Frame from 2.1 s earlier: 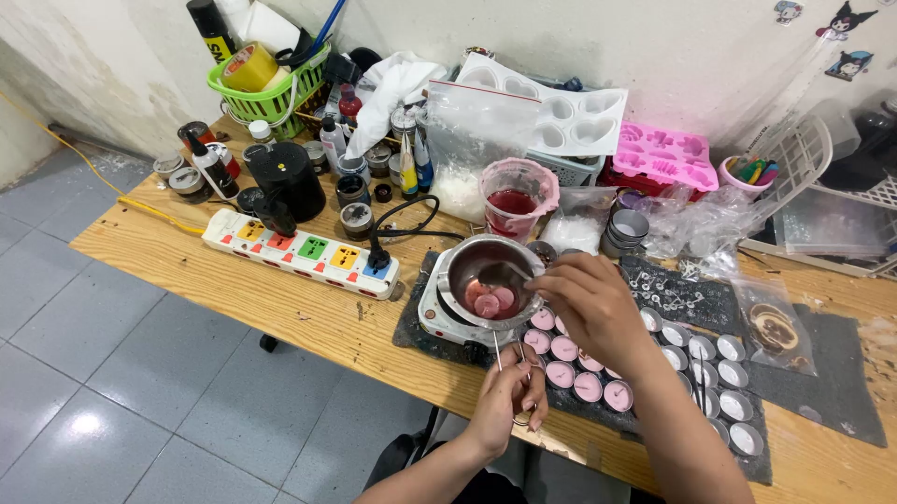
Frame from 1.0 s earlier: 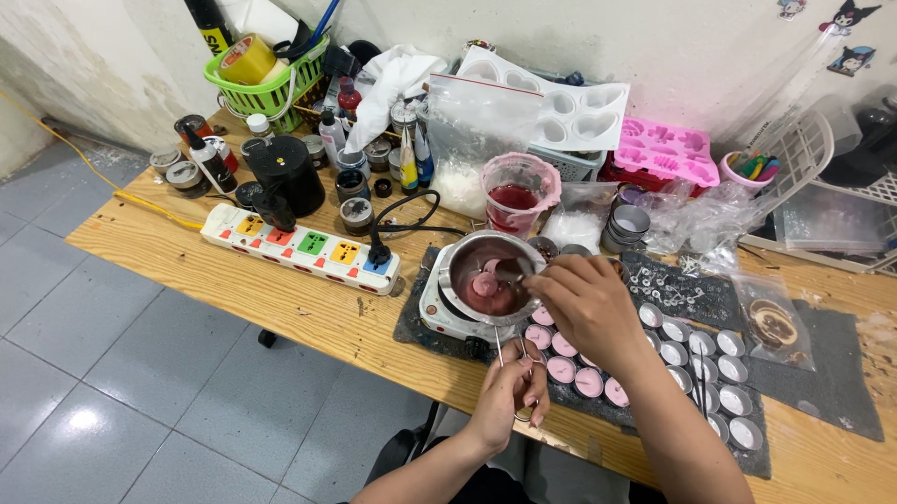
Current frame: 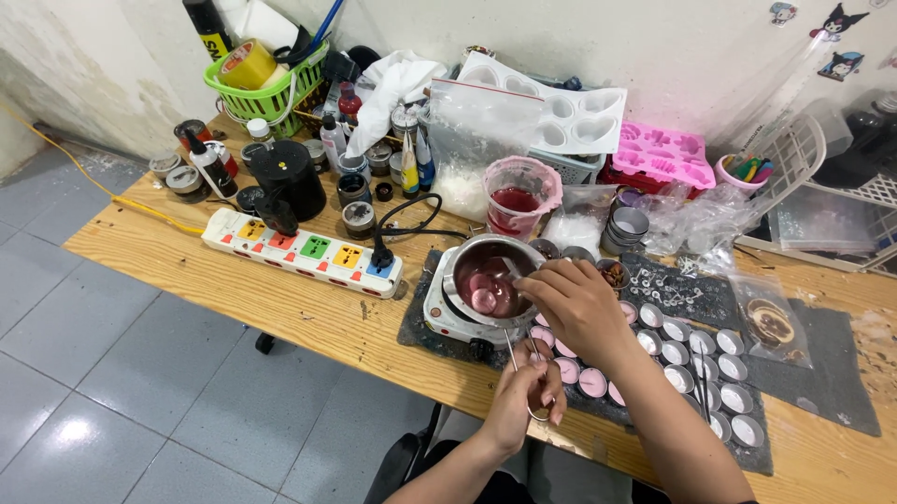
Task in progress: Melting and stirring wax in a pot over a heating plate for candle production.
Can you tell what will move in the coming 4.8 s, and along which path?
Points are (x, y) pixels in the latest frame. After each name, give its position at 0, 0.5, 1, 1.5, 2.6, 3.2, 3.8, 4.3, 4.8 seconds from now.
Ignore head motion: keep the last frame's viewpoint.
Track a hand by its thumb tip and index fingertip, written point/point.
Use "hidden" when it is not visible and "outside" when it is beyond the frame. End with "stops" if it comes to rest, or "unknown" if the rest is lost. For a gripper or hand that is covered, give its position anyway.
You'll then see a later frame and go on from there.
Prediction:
metal spoon: (513, 272) (526, 290) (532, 281) (518, 269) (505, 297) (509, 275) (501, 275) (519, 274) (507, 279)
right hand: (528, 297)/(522, 284) (544, 285)/(542, 281) (574, 261)/(559, 266) (534, 282)/(528, 271) (524, 338)/(510, 310) (521, 292)/(517, 282) (514, 303)/(510, 293) (534, 283)/(530, 275) (523, 304)/(514, 290)

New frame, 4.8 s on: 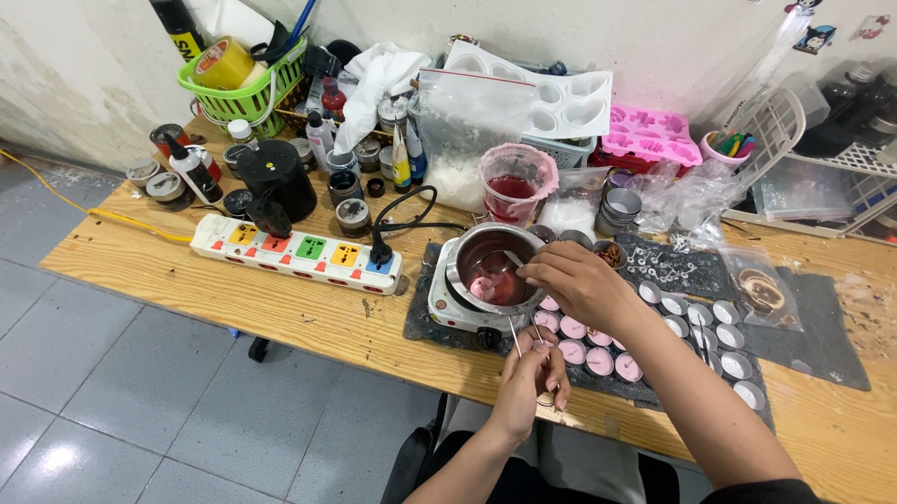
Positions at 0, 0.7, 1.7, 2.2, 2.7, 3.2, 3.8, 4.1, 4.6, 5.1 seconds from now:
metal spoon: (516, 262) (515, 256) (520, 254) (536, 269) (539, 272) (527, 257) (522, 288) (532, 280) (541, 255) (519, 280)
right hand: (533, 285)/(523, 272) (534, 277)/(524, 264) (538, 263)/(532, 255) (548, 267)/(549, 261) (551, 255)/(552, 257) (541, 262)/(539, 257) (537, 285)/(534, 280) (565, 253)/(552, 261) (564, 265)/(555, 257) (528, 288)/(527, 277)

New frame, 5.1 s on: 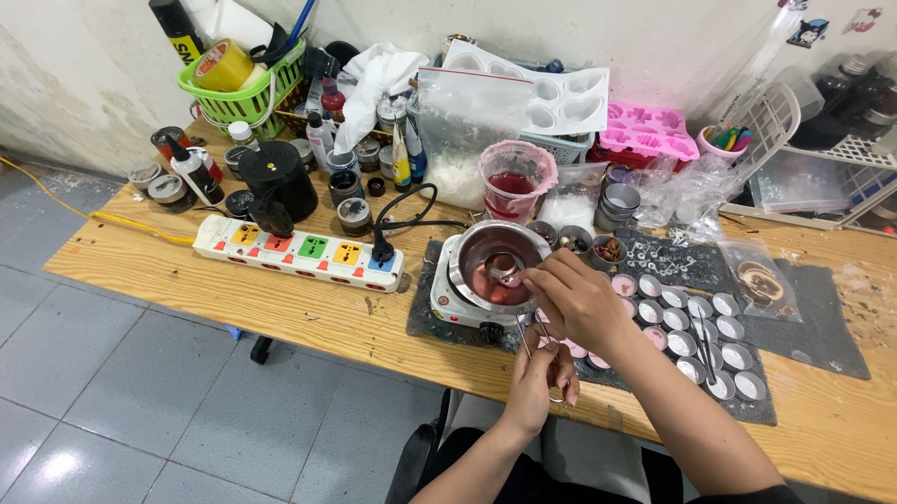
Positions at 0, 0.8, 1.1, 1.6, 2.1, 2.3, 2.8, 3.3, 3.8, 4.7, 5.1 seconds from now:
metal spoon: (520, 276) (519, 265) (516, 270) (512, 273) (535, 264) (537, 258) (524, 261) (527, 267) (518, 262) (506, 271) (525, 267)
right hand: (529, 284)/(528, 273) (532, 294)/(525, 279) (544, 300)/(526, 286) (545, 304)/(522, 290) (553, 237)/(552, 243) (556, 248)/(556, 249) (533, 269)/(539, 267) (542, 277)/(539, 267) (528, 285)/(526, 273) (529, 307)/(521, 291) (542, 293)/(535, 278)

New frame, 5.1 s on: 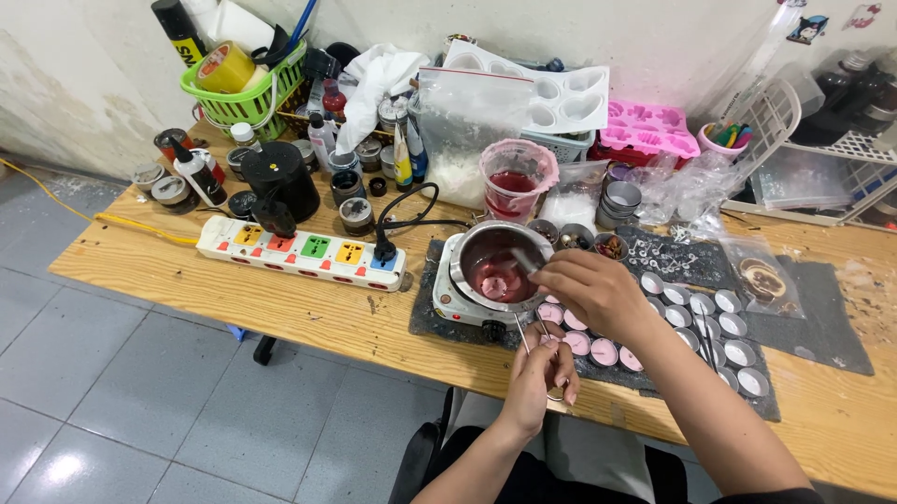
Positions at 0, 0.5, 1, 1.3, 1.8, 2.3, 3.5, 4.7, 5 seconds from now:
metal spoon: (526, 263) (526, 254) (529, 256) (519, 261) (529, 271) (523, 277) (521, 297) (531, 279) (531, 279)
right hand: (543, 289)/(536, 274) (545, 257)/(541, 249) (549, 247)/(544, 247) (541, 236)/(533, 243) (565, 256)/(553, 259) (541, 300)/(534, 290) (549, 336)/(543, 328) (698, 290)/(704, 287) (702, 342)/(717, 344)

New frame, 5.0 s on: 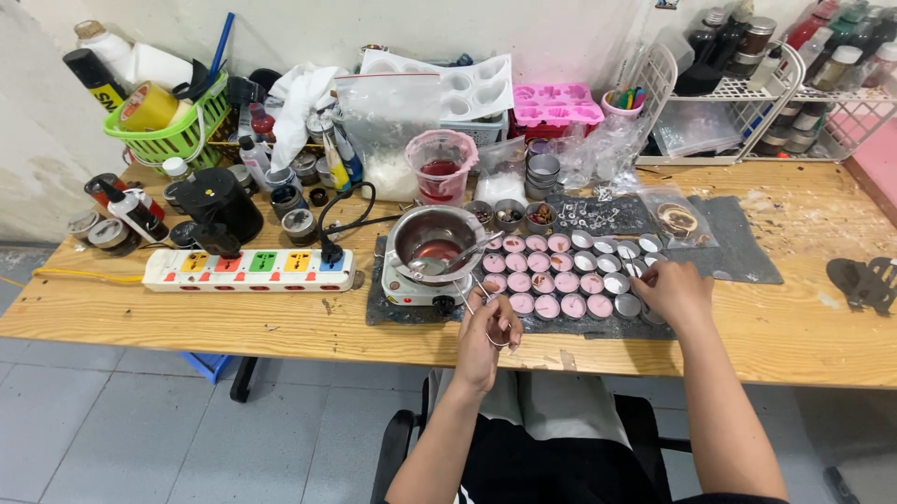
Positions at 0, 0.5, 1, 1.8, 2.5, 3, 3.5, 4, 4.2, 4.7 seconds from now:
steel melting pot with wire handle: (436, 245) (436, 245) (433, 244) (441, 243) (450, 240) (454, 244) (442, 236) (431, 226) stops
metal spoon: (468, 252) (468, 252) (468, 252) (468, 252) (468, 252) (468, 252) (468, 252) (443, 224) (448, 216) (462, 208)
metal tweezers: (635, 274) (579, 255) (447, 274) (627, 212) (640, 196) (623, 256) (630, 265) stops
left hand: (491, 301)/(498, 289) (492, 303)/(499, 291) (482, 302)/(496, 291) (495, 302)/(503, 290) (497, 298)/(508, 291) (501, 306)/(512, 300) (478, 295)/(495, 290) (472, 289)/(487, 286) stops
right hand: (631, 284)/(645, 284) (585, 268)/(583, 254) (465, 282)/(466, 271) (636, 214)/(637, 215) (650, 203)/(657, 201) (624, 265)/(638, 259) (496, 250)/(491, 223) (455, 216)/(446, 205) (471, 207)/(459, 198) (478, 208)/(469, 198)

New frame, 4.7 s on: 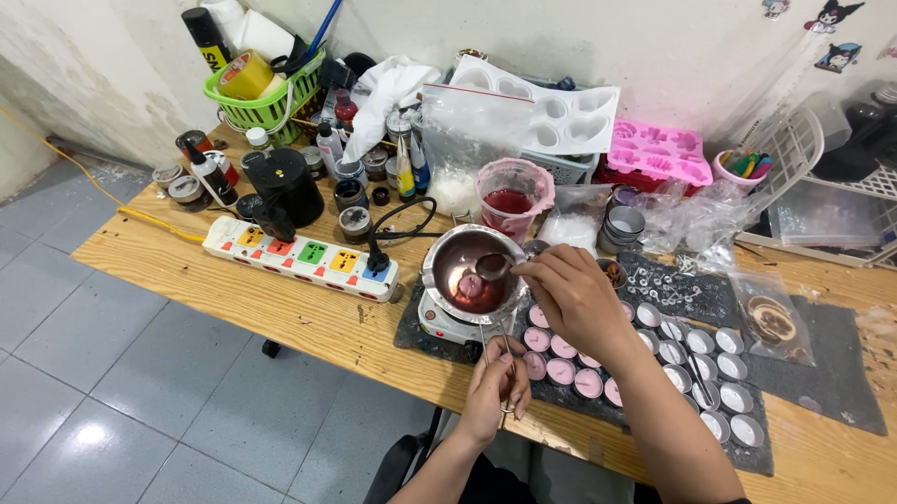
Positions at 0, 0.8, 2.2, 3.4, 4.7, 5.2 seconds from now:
metal spoon: (512, 263) (494, 286) (500, 260) (497, 271) (511, 262) (504, 285)
right hand: (526, 281)/(519, 269) (523, 318)/(502, 301) (528, 300)/(502, 279) (521, 299)/(505, 281) (528, 283)/(515, 269) (520, 300)/(506, 286)

